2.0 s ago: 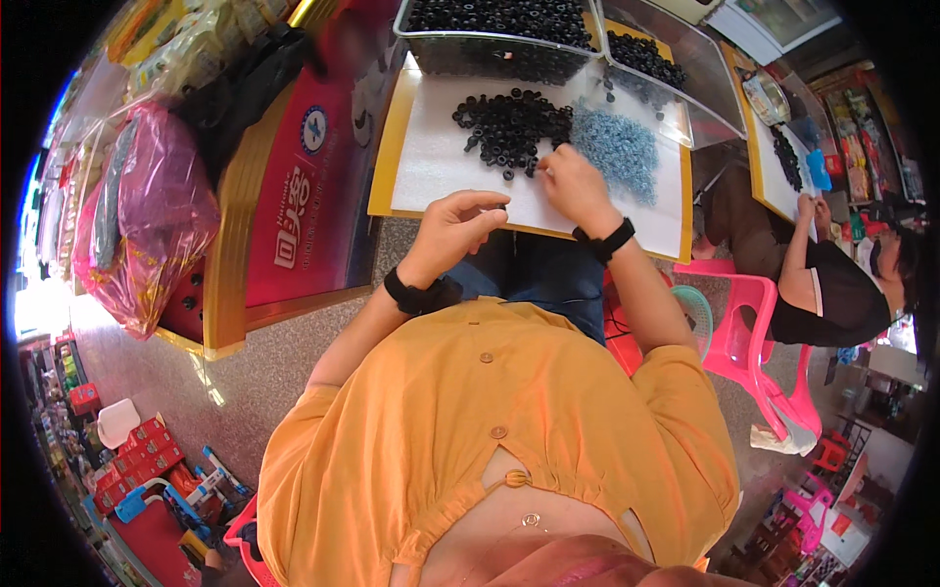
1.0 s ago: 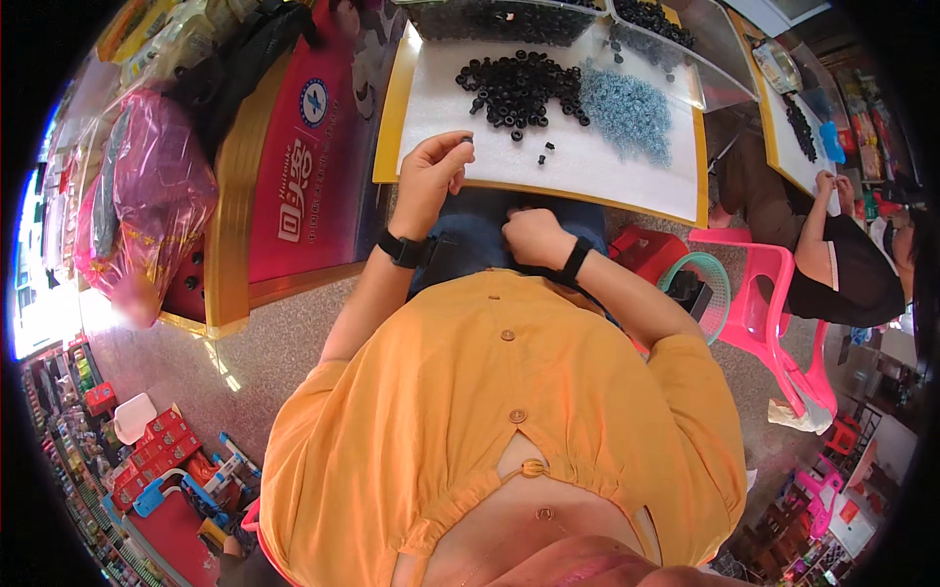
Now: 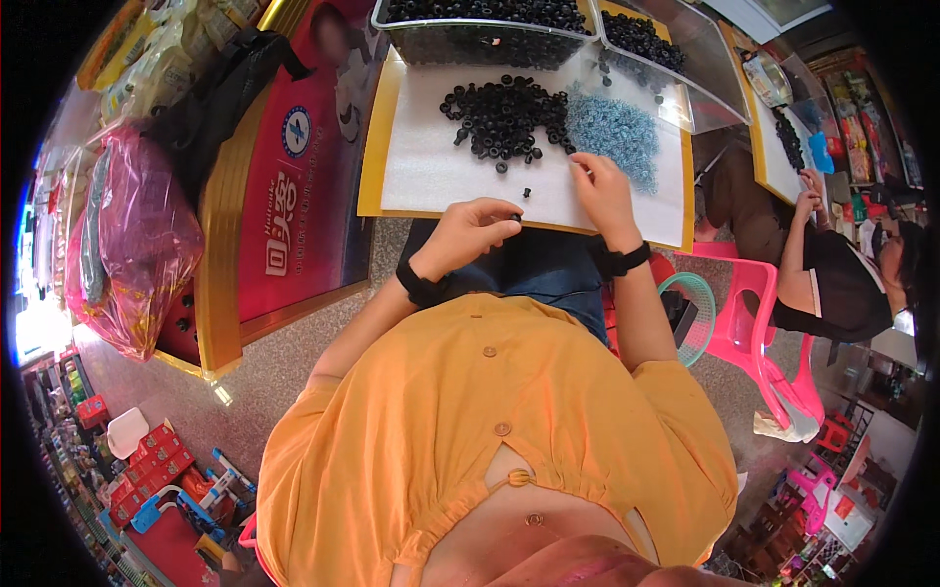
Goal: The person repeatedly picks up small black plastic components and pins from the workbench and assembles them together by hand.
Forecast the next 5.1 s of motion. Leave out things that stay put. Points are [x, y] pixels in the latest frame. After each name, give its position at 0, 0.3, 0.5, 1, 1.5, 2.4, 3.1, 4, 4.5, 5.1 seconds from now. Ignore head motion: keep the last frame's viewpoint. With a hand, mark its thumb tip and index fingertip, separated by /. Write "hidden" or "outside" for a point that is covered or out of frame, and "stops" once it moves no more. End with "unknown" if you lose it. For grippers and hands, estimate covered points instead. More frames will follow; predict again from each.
black plastic ring: [515, 219] [532, 202] [527, 199] [527, 200] [520, 201] [521, 225] [500, 210] [519, 200] [523, 198] [527, 215]
small black plastic insert: [526, 192] [526, 192] [526, 192] [526, 192] [526, 192] [526, 192] [524, 185] [533, 207] [537, 207] [538, 215]
small translucent blue pin: [571, 157] [572, 175] [578, 170] [563, 178] [568, 176] [526, 222] hidden hidden hidden hidden
left hand: [515, 224]/[519, 213] [533, 212]/[534, 202] [529, 208]/[530, 196] [530, 210]/[531, 194] [523, 213]/[524, 196] [522, 236]/[526, 215] [499, 221]/[502, 200] [521, 209]/[525, 191] [520, 207]/[528, 190] [529, 229]/[532, 203]
right hand: [573, 170]/[572, 153] [583, 181]/[577, 170] [586, 179]/[581, 171] [568, 181]/[567, 176] [571, 180]/[571, 172] [533, 214]/[532, 220] [531, 192]/[527, 184] [531, 220]/[536, 194] [542, 217]/[539, 199] [549, 222]/[547, 207]

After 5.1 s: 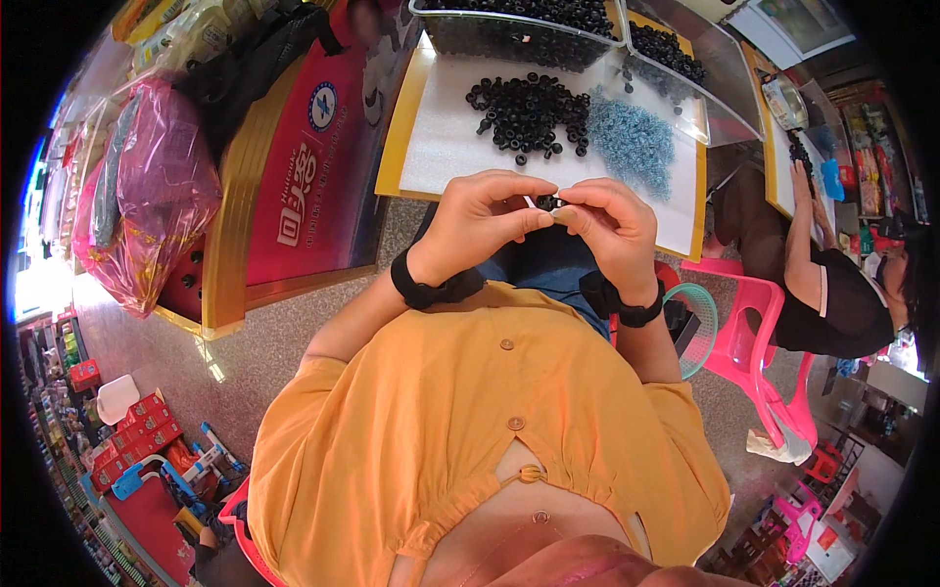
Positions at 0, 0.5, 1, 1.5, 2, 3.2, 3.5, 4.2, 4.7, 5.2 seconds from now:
black plastic ring: [545, 203] [547, 209] [552, 213] [555, 214] [557, 215] [558, 210] [560, 214] [574, 225] [582, 227] [592, 229]
small black plastic insert: [555, 204] [554, 209] [558, 213] [559, 215] [561, 215] [563, 211] [568, 216] [578, 224] [584, 227] [594, 229]
left hand: [546, 216]/[550, 192] [548, 223]/[550, 196] [548, 228]/[559, 196] [549, 231]/[557, 199] [549, 228]/[560, 199] [550, 225]/[563, 198] [552, 227]/[564, 201] [568, 239]/[580, 213] [583, 244]/[594, 219] [587, 242]/[602, 218]
right hand: [566, 211]/[565, 196] [564, 212]/[565, 199] [568, 222]/[566, 206] [572, 224]/[571, 206] [570, 223]/[571, 209] [576, 219]/[571, 207] [580, 219]/[574, 208] [588, 215]/[567, 223] [596, 219]/[569, 220] [614, 229]/[579, 225]

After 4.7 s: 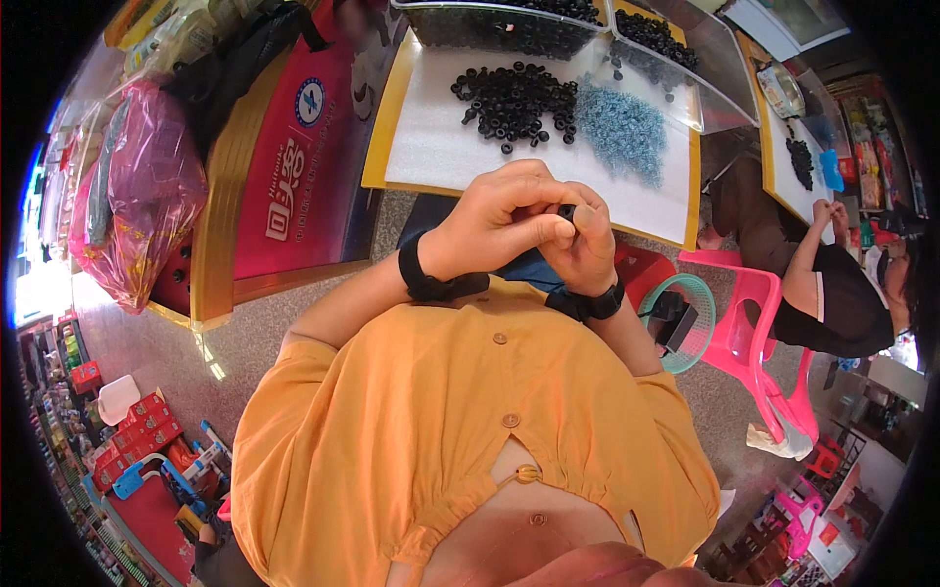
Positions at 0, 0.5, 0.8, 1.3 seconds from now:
black plastic ring: [566, 213] [575, 215] [568, 182] hidden
small black plastic insert: [568, 213] [578, 215] [570, 182] hidden
left hand: [566, 230]/[577, 204] [570, 227]/[585, 203] [546, 205]/[559, 165] unknown
right hand: [580, 204]/[553, 207] [597, 214]/[562, 211] [584, 170]/[567, 172] [671, 35]/[706, 20]

